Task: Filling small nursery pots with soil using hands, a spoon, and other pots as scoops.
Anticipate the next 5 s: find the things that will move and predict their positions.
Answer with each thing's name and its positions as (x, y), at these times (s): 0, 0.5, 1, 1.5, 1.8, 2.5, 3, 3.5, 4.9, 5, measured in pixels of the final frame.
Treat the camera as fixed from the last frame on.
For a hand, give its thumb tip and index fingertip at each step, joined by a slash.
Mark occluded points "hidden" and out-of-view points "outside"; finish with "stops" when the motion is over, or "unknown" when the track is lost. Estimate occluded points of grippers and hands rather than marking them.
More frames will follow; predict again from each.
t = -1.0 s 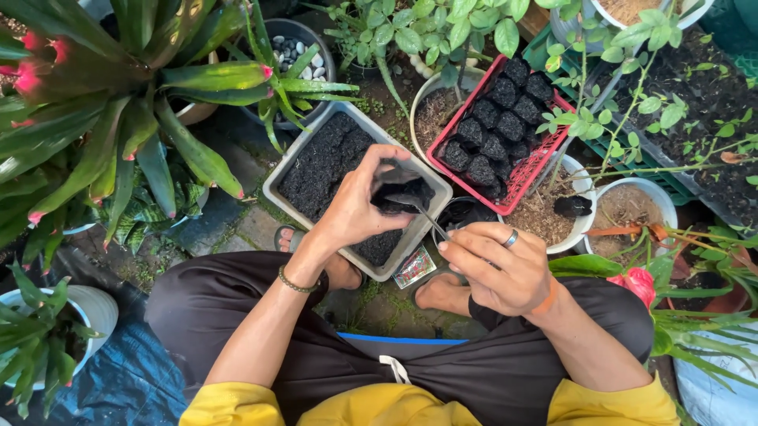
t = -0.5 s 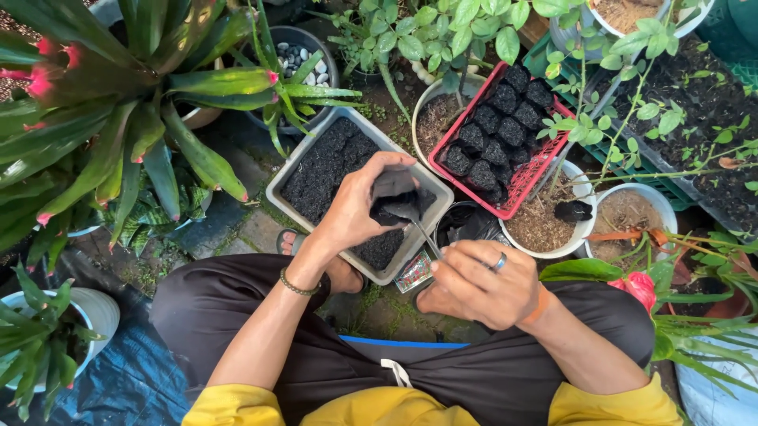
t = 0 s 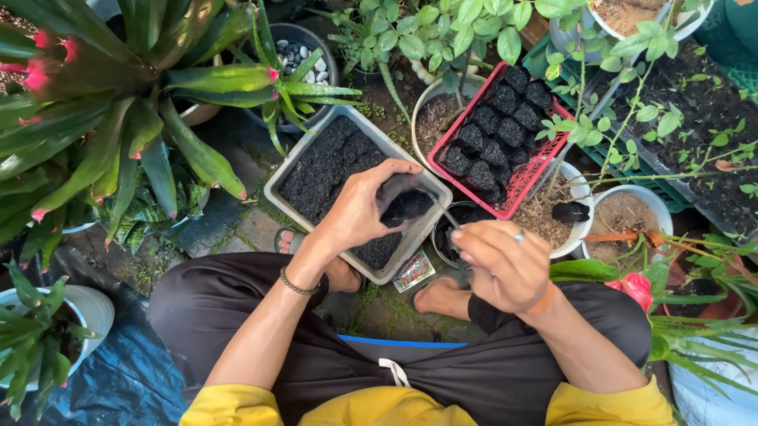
small black nursery bag: (405, 200) (404, 195) (346, 179) (360, 187) (361, 181) (354, 165) (398, 184) (412, 205) (401, 192) (400, 190)
metal spoon: (448, 215) (463, 189) (417, 195) (426, 191) (432, 189) (452, 181) (468, 196) (456, 199) (416, 225) (419, 212)
left hand: (416, 224)/(420, 172) (409, 218)/(415, 164) (375, 212)/(363, 145) (374, 195)/(366, 155) (380, 200)/(368, 149) (381, 186)/(363, 131) (403, 208)/(404, 156) (409, 225)/(419, 177) (408, 219)/(410, 163) (410, 216)/(411, 165)
right hand: (462, 248)/(452, 238) (546, 213)/(518, 207) (432, 187)/(426, 188) (407, 219)/(410, 218) (406, 220)/(397, 228) (505, 168)/(489, 168) (516, 181)/(499, 186) (486, 185)/(471, 188) (426, 267)/(424, 254) (436, 256)/(426, 240)

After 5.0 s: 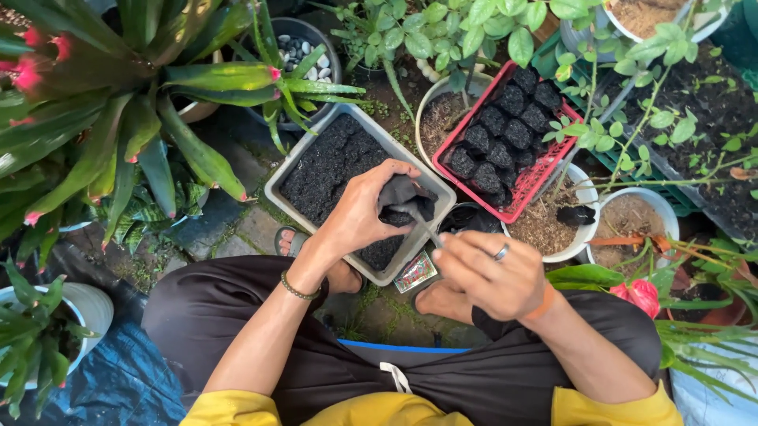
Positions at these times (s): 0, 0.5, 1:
right hand: (442, 273)/(433, 256) (446, 283)/(434, 266) (431, 285)/(432, 271)

